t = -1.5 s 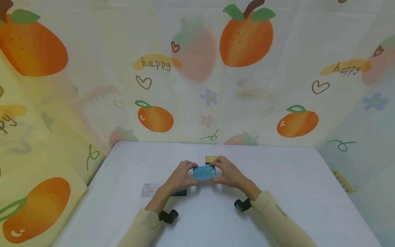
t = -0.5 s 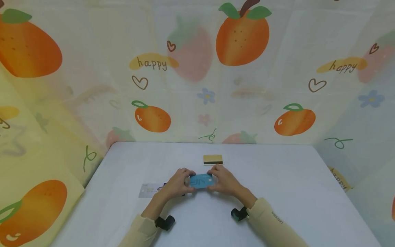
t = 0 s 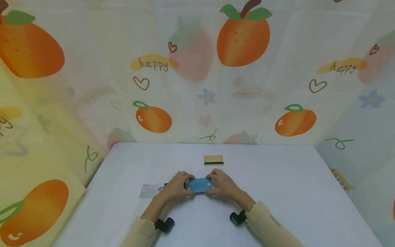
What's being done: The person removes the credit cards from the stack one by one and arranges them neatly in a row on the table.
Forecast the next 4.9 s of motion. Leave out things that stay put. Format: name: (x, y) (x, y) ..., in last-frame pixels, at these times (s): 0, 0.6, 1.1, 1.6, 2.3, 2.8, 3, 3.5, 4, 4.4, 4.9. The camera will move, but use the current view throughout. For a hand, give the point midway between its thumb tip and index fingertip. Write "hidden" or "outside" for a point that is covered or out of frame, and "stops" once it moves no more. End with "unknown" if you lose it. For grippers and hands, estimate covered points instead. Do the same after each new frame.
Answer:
light blue credit card: (201, 185) (200, 186) (199, 187) (197, 188) (195, 188) stops
left hand: (192, 185) (192, 187) (190, 187) (189, 188) stops
right hand: (202, 185) (202, 186) (201, 186) (199, 187) stops

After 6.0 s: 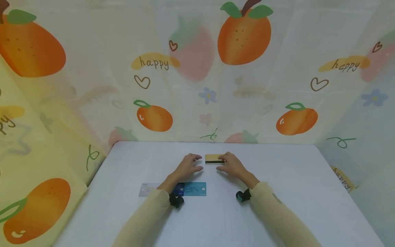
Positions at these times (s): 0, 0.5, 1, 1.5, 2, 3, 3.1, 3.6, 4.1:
left hand: (199, 163) (202, 159) stops

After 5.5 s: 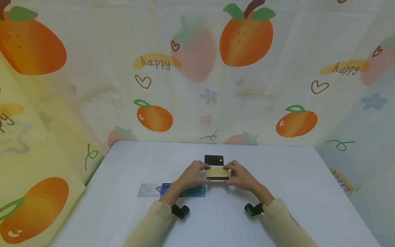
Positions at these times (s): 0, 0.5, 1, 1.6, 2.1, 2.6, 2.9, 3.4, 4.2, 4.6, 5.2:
gold card with black stripe: (217, 174) (218, 180) (217, 183) (217, 186) (217, 187) stops
left hand: (208, 175) (208, 181) (208, 184) (208, 186) (208, 188) stops
right hand: (219, 175) (220, 181) (219, 184) (219, 186) (218, 188) stops

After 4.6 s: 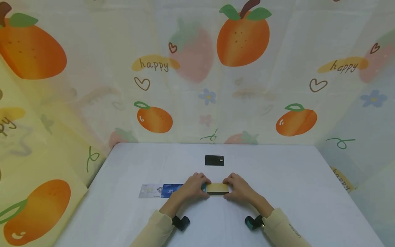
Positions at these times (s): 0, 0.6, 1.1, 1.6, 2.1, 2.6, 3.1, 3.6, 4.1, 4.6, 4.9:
left hand: (207, 189) (207, 189) (206, 184) (203, 167) (205, 161) stops
right hand: (219, 189) (219, 190) (220, 184) (221, 170) (218, 163) (217, 160) stops

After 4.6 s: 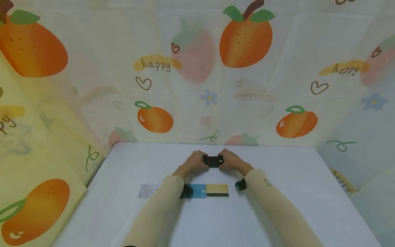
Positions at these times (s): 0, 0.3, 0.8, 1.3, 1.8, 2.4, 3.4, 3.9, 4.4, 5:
black credit card: (214, 162) (213, 161) (213, 161) (213, 161) (213, 162) (216, 165) (221, 171) (225, 175) (228, 181) (232, 184)
left hand: (205, 162) (205, 161) (205, 161) (204, 161) (204, 163) (206, 166) (211, 172) (214, 175) (217, 181) (222, 185)
right hand: (215, 161) (215, 162) (215, 162) (214, 161) (214, 163) (218, 166) (222, 172) (225, 175) (229, 181) (233, 184)

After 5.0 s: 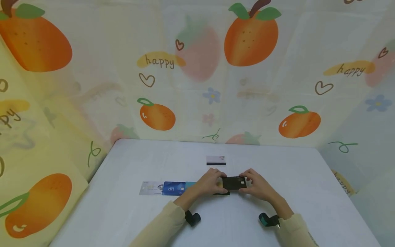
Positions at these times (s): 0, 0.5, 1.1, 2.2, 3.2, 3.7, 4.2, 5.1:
black credit card: (234, 183) (238, 183) (239, 186) stops
left hand: (223, 184) (227, 185) (229, 187) (228, 188) (228, 187) (220, 176) (209, 165) (207, 161)
right hand: (235, 183) (238, 184) (240, 187) (241, 188) (240, 187) (236, 175) (227, 167) (218, 160)

